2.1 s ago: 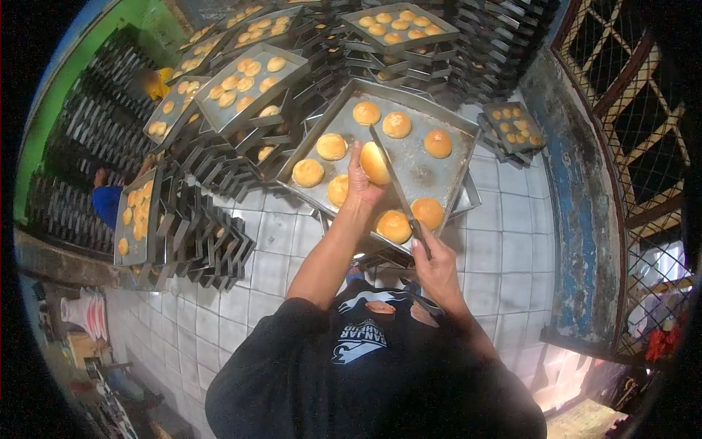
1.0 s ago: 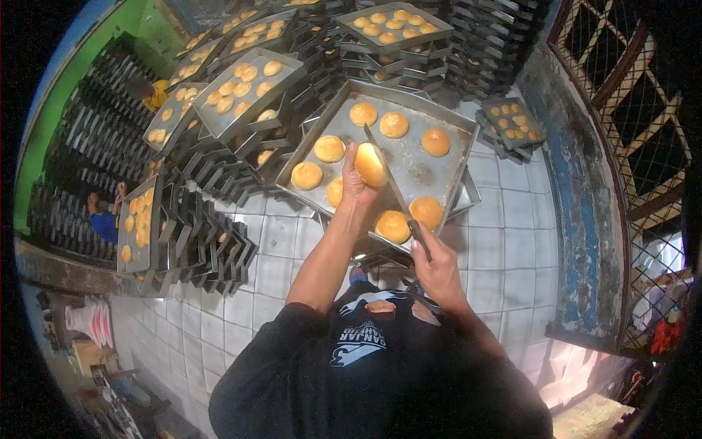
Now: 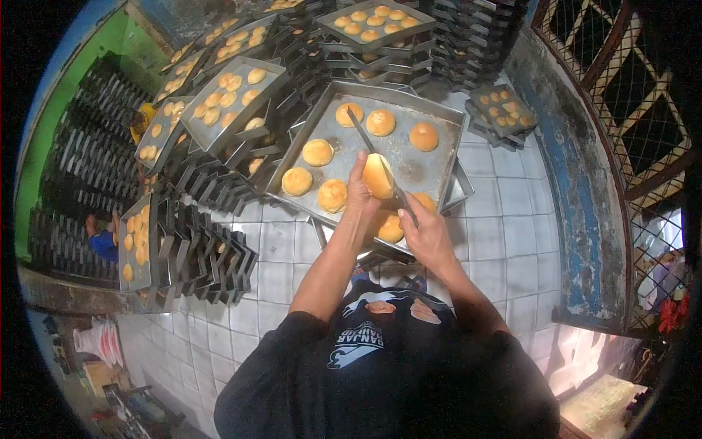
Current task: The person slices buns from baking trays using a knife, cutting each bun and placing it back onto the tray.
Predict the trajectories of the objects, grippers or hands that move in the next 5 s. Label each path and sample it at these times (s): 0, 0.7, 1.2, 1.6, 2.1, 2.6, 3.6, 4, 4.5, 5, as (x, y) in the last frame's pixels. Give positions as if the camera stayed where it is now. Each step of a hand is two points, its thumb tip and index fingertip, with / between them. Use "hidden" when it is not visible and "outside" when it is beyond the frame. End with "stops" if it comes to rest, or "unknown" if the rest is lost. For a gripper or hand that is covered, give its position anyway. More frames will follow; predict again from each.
long knife with black handle: (384, 167) (385, 199) (383, 199) (378, 206) (377, 214) (452, 214) (427, 198) (456, 192) (487, 158) (445, 144)
golden bun: (377, 177) (367, 181) (373, 186) (354, 175) (353, 169) (345, 158) stops
golden bun: (423, 136) (423, 136) (423, 136) (423, 136) (423, 136) (423, 136) (423, 136) (423, 136) (427, 135) (405, 146)
golden bun: (422, 204) (422, 204) (422, 204) (422, 204) (422, 204) (420, 211) (372, 175) (371, 170) (359, 177) (359, 177)
golden bun: (388, 226) (388, 226) (388, 226) (388, 226) (388, 226) (388, 226) (362, 216) stops
left hand: (358, 151)/(374, 156) (351, 156)/(363, 160) (361, 160)/(371, 161) (342, 151)/(348, 146) (341, 142)/(345, 143) (425, 204)/(427, 181) (379, 204)/(373, 189) (403, 165)/(397, 157) (437, 144)/(420, 123) (384, 125)/(401, 126)
right hand: (403, 214)/(405, 195) (407, 245)/(408, 228) (404, 237)/(403, 220) (404, 243)/(404, 228) (406, 257)/(403, 242) (449, 264)/(452, 255) (426, 248)/(430, 239) (448, 239)/(451, 230) (505, 200)/(494, 197) (475, 189)/(470, 172)

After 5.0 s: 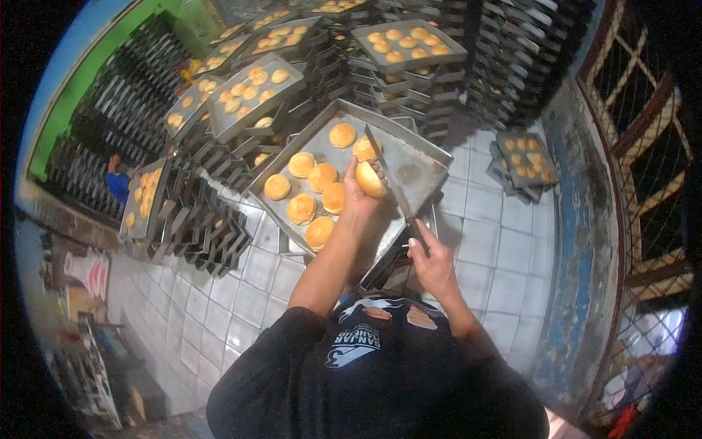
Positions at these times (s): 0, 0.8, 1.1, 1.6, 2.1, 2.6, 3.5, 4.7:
long knife with black handle: (395, 189) (369, 205) (367, 206) (367, 197) (367, 204) (374, 214) (371, 204) (436, 236)
golden bun: (370, 180) (347, 173) (343, 173) (352, 177) (346, 179) (353, 184) (371, 198) (368, 244)
left hand: (352, 156)/(369, 160) (329, 151)/(347, 156) (328, 150)/(344, 156) (338, 150)/(353, 156) (328, 152)/(346, 159) (329, 156)/(351, 166) (344, 175)/(371, 183) (365, 142)/(358, 151)
right hand: (412, 242)/(417, 223) (390, 258)/(396, 238) (387, 259)/(393, 240) (385, 244)/(392, 224) (390, 255)/(395, 233) (392, 259)/(398, 238) (388, 247)/(392, 229) (448, 296)/(446, 281)

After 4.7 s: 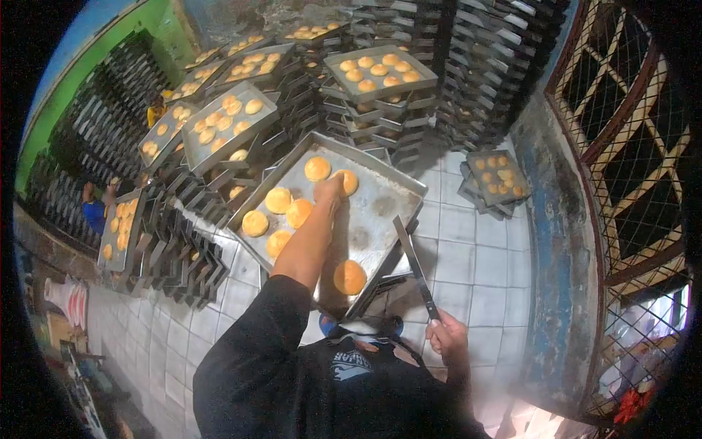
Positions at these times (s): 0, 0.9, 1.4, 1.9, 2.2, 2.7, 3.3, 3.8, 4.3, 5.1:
long knife with black handle: (416, 267) (361, 234) (361, 245) (353, 236) (357, 226) (356, 230) (365, 244) (367, 241) (365, 235) (372, 246)
golden bun: (344, 182) (337, 209) (335, 214) (336, 219) (345, 225) (339, 220) (341, 225) (354, 231) (361, 231) (363, 228)
left hand: (340, 175)/(333, 184) (315, 190)/(338, 192) (316, 189)/(336, 198) (320, 194)/(339, 201) (327, 197)/(347, 207) (316, 192)/(345, 200) (317, 194)/(345, 205) (327, 199)/(355, 212) (332, 203)/(362, 211) (335, 204)/(365, 211)
right hand: (433, 322)/(429, 308) (382, 283)/(387, 265) (379, 291)/(384, 274) (373, 282)/(377, 263) (373, 270)/(378, 253) (377, 272)/(381, 254) (384, 287)/(385, 272) (380, 276)/(382, 261) (382, 270)/(381, 254) (385, 279)/(384, 265)

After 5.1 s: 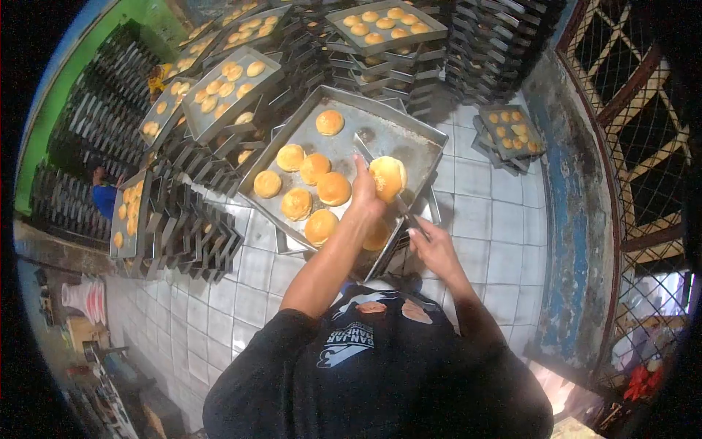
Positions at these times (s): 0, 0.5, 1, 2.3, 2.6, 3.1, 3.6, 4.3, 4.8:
long knife with black handle: (396, 196) (396, 190) (452, 226) (371, 177) (363, 198) (366, 200) (366, 200) (363, 180) (364, 192)
golden bun: (386, 178) (392, 171) (393, 156) stops
golden bun: (329, 122) (329, 122) (329, 122) (335, 153) (328, 159) (332, 160) (332, 159) (347, 164) (340, 167)
left hand: (353, 154)/(384, 161) (359, 153)/(393, 159) (362, 139)/(384, 145) (311, 138)/(331, 137) (304, 139)/(324, 144) (308, 139)/(329, 144) (309, 138)/(328, 145) (329, 136)/(346, 143) (311, 140)/(336, 145)
right hand: (411, 232)/(409, 217) (411, 226)/(409, 212) (469, 282)/(465, 275) (395, 228)/(397, 206) (390, 243)/(390, 222) (394, 246)/(396, 225) (391, 243)/(393, 223) (391, 228)/(393, 206) (393, 244)/(396, 220)

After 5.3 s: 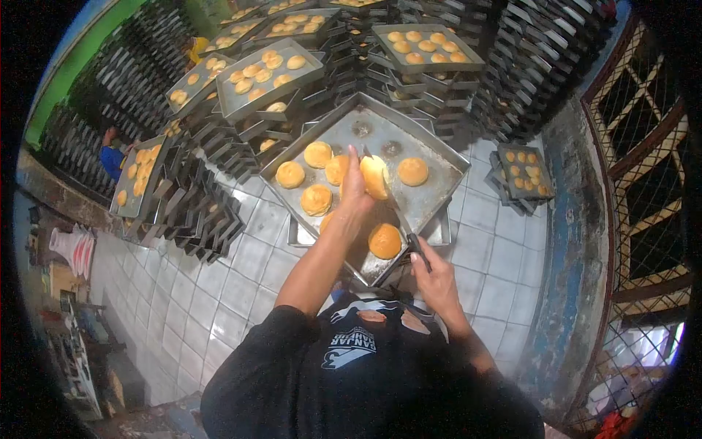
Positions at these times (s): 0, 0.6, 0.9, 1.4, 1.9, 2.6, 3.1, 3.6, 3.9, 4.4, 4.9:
long knife with black handle: (396, 207) (398, 188) (400, 202) (391, 197) (418, 224) (405, 188) (362, 215) (231, 238) (226, 263) (278, 282) (274, 286)
metal baking tray: (363, 181) (363, 181) (363, 181) (363, 181) (363, 181) (362, 182) (309, 251) (234, 281) (236, 289) (252, 290) (262, 286)
golden bun: (338, 169) (338, 169) (338, 169) (338, 169) (338, 169) (340, 169) (285, 241) (221, 292) (227, 296) (245, 296) (257, 296)
golden bun: (385, 241) (385, 241) (385, 241) (385, 241) (385, 241) (383, 240) (338, 318) (268, 314) (259, 299) (275, 294) (286, 293)
golden bun: (412, 171) (412, 171) (412, 171) (412, 171) (412, 171) (413, 170) (365, 234) (246, 255) (232, 268) (247, 273) (256, 272)
golden bun: (375, 177) (392, 187) (385, 180) (387, 179) (383, 141) (375, 144) (323, 201) (224, 256) (225, 273) (240, 277) (246, 277)
golden bun: (350, 190) (350, 190) (350, 190) (350, 190) (350, 190) (351, 193) (301, 271) (229, 300) (230, 297) (250, 294) (266, 295)
golden bun: (328, 224) (328, 224) (328, 224) (328, 224) (328, 224) (334, 227) (288, 309) (238, 327) (237, 314) (258, 308) (274, 306)
left hand: (346, 146)/(372, 157) (371, 159)/(394, 167) (358, 153)/(389, 160) (355, 155)/(384, 158) (340, 121)/(359, 130) (345, 259)/(317, 245) (307, 335)/(300, 326) (255, 341)/(254, 338) (246, 318)/(245, 320) (264, 309)/(265, 315) (276, 305)/(278, 303)
right hand: (414, 254)/(416, 236) (414, 227)/(417, 211) (416, 246)/(418, 233) (405, 232)/(410, 215) (423, 272)/(426, 260) (424, 232)/(423, 221) (387, 245)/(379, 232) (263, 254)/(259, 246) (241, 277)/(245, 272) (278, 289)/(285, 289) (275, 291)/(282, 292)

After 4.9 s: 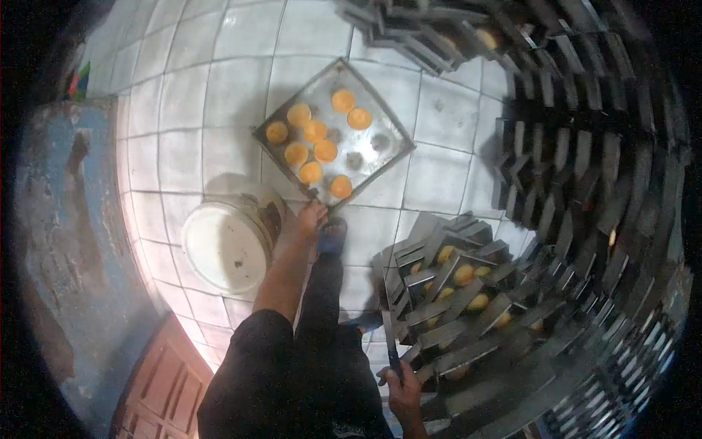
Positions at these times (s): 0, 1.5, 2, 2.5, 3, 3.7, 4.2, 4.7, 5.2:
long knife with black handle: (387, 318) outside outside outside outside outside outside outside outside
left hand: (319, 207)/(322, 203) outside outside outside outside outside outside outside outside
right hand: (390, 371)/(388, 364) outside outside outside outside outside outside outside outside

